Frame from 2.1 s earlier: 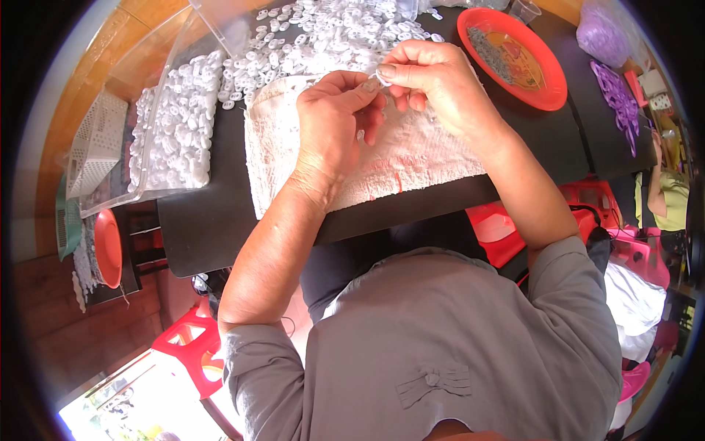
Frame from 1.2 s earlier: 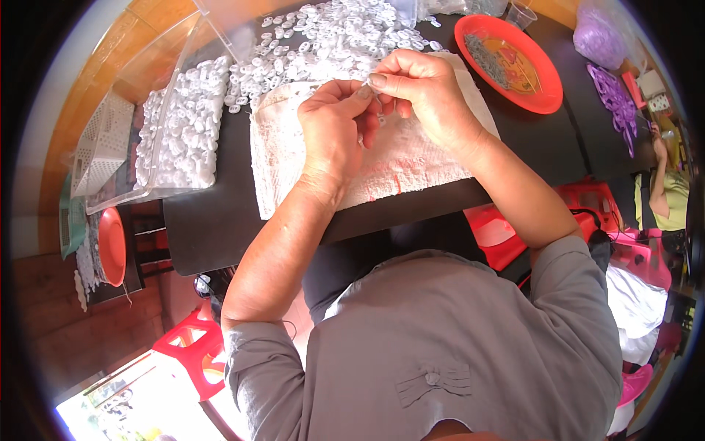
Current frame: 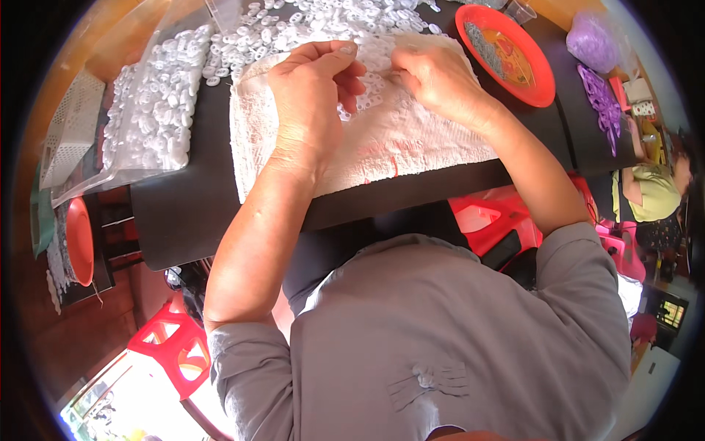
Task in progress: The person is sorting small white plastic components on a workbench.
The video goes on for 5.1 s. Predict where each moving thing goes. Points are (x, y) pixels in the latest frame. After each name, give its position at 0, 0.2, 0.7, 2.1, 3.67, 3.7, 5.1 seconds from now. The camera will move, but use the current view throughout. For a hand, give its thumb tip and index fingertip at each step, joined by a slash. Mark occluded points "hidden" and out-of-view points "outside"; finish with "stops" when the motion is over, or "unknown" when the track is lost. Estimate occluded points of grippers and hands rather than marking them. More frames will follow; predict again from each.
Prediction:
left hand: (348, 50)/(353, 53) (346, 49)/(352, 50) (366, 53)/(367, 51) (410, 95)/(403, 76) (252, 78)/(246, 55) (299, 91)/(296, 70) (378, 55)/(382, 64)
right hand: (399, 75)/(407, 72) (398, 75)/(403, 72) (399, 60)/(404, 67) (422, 66)/(416, 84) outside outside (409, 68)/(398, 59)

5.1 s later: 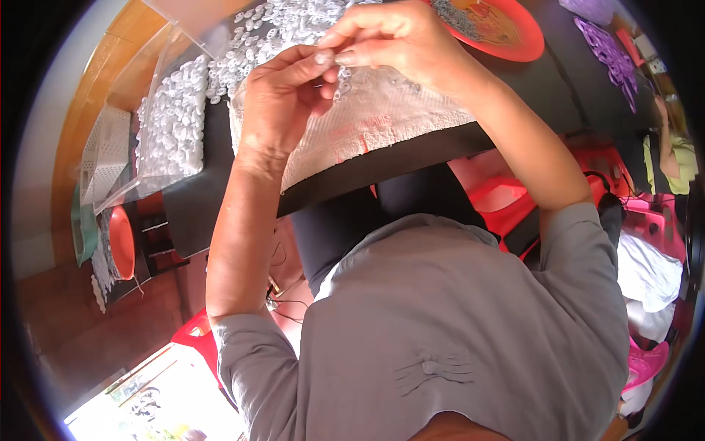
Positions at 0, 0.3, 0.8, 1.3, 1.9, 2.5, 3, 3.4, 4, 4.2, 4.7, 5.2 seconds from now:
left hand: (322, 51)/(333, 57) (295, 41)/(315, 49) (334, 99)/(332, 91) (331, 60)/(332, 61) (330, 54)/(332, 50) (320, 50)/(324, 51) (322, 57)/(325, 57) (316, 52)/(319, 53) (324, 56)/(326, 58) (321, 57)/(323, 59) (316, 54)/(321, 56) (324, 55)/(326, 58)
right hand: (346, 54)/(335, 49) (318, 44)/(316, 43) (340, 25)/(339, 25) (340, 28)/(345, 31) (338, 42)/(334, 41) (340, 42)/(337, 44) (337, 54)/(337, 56) (334, 46)/(331, 49) (338, 53)/(340, 54) (334, 54)/(333, 59) (341, 38)/(338, 40) (334, 50)/(334, 54)

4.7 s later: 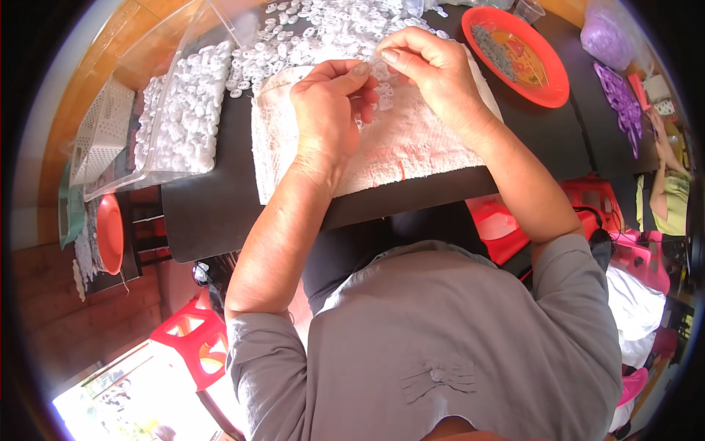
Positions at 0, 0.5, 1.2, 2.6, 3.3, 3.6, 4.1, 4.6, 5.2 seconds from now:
small white plastic component: (369, 65) (375, 69) hidden hidden hidden hidden hidden hidden (342, 43)
left hand: (361, 66)/(364, 68) (369, 69)/(370, 72) (229, 52)/(232, 52) (259, 46)/(259, 47) (261, 48)/(264, 52) (285, 43)/(289, 44) (286, 45)/(292, 46) (292, 50)/(297, 49) (330, 45)/(334, 48)
right hand: (390, 54)/(385, 56) (381, 66)/(380, 70) (315, 76)/(300, 77) (398, 114)/(386, 111) (438, 421)/(396, 404) (507, 385)/(487, 366) (389, 110)/(400, 106) (368, 125)/(361, 124) (374, 30)/(365, 28)

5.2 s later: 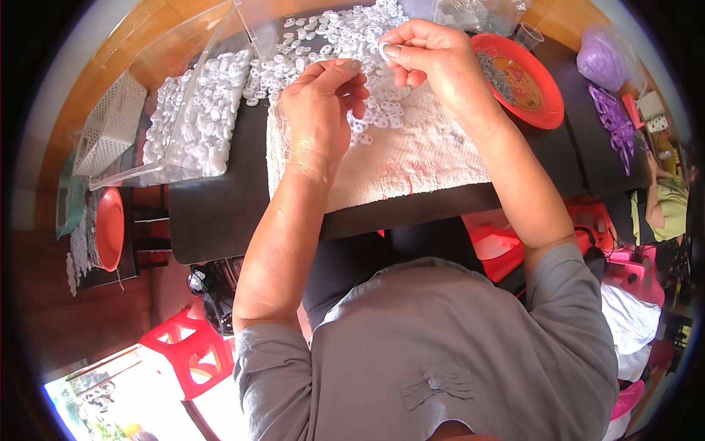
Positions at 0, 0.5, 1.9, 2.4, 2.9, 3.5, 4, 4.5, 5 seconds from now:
small white plastic component: (360, 63) (370, 68) (362, 64) (379, 82) (396, 100) (396, 91) stops
small white oval plastic cap: (383, 50) (379, 59) (379, 70) (386, 114) (404, 90) (402, 87) (400, 87) (402, 82) (398, 87)
left hand: (350, 64)/(352, 66) (360, 70)/(361, 72) (359, 65)/(366, 75) (341, 66)/(346, 69) (388, 96)/(382, 97) (390, 87)/(388, 91) stops
right hand: (391, 53)/(383, 50) (387, 60)/(378, 58) (384, 69)/(382, 76) (388, 114)/(392, 119) (409, 88)/(407, 97) (408, 84)/(404, 91) (408, 87)/(405, 95) (412, 83)/(407, 90) (404, 86)/(403, 95)

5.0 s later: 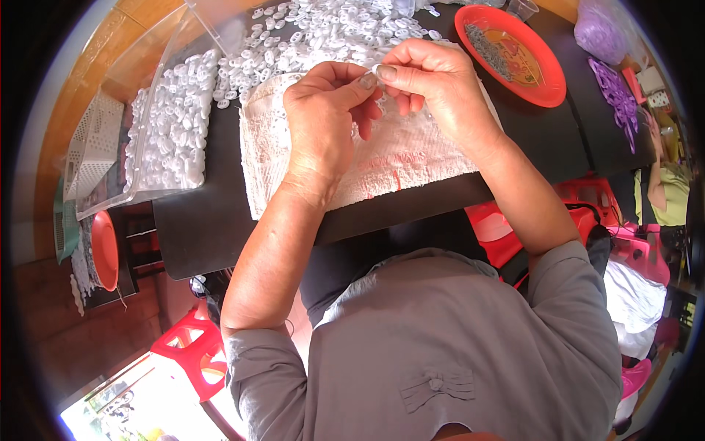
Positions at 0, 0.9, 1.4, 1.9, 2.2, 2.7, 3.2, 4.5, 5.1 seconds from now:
small white plastic component: (372, 76) hidden hidden hidden (391, 79) (217, 43) hidden hidden hidden
small white oval plastic cap: (377, 71) hidden hidden hidden (392, 78) hidden hidden hidden hidden
left hand: (370, 75)/(368, 78) (319, 59)/(325, 61) (319, 58)/(330, 62) (353, 79)/(358, 63) (392, 100)/(389, 71) (226, 46)/(210, 46) (248, 80)/(240, 63) (426, 122)/(424, 121) (413, 85)/(416, 84)
right hand: (383, 70)/(383, 80) (378, 123)/(388, 118) (387, 124)/(385, 122) (384, 94)/(391, 98) (402, 69)/(403, 84) (416, 71)/(418, 72) (448, 116)/(451, 114) (444, 90)/(448, 85) (433, 94)/(433, 91)

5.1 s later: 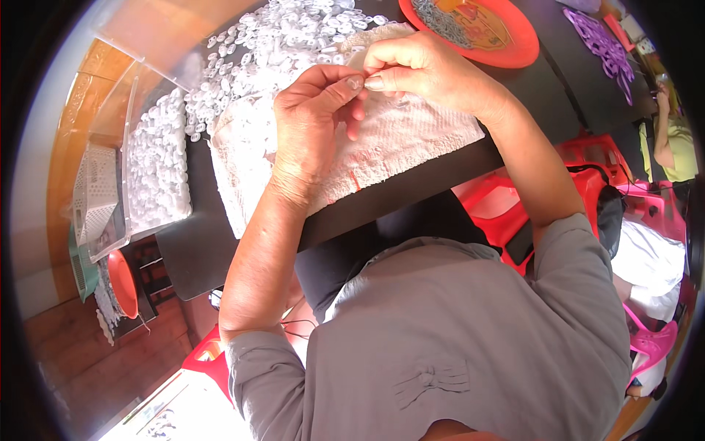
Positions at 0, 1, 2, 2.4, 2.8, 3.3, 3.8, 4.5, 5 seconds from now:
small white plastic component: hidden hidden hidden hidden hidden hidden hidden (270, 99) (271, 69)
left hand: (354, 79)/(360, 77) (354, 82)/(359, 84) (358, 77)/(363, 82) (356, 74)/(362, 82) (272, 135)/(271, 136) (242, 142)/(242, 135) (246, 151)/(242, 147) (270, 112)/(266, 106) (265, 74)/(266, 69)
right hand: (379, 82)/(381, 79) (376, 78)/(382, 77) (383, 77)/(371, 66) (379, 72)/(373, 64) (320, 67)/(322, 70) (267, 91)/(265, 92) (277, 86)/(278, 88) (270, 86)/(270, 92) (281, 63)/(275, 66)

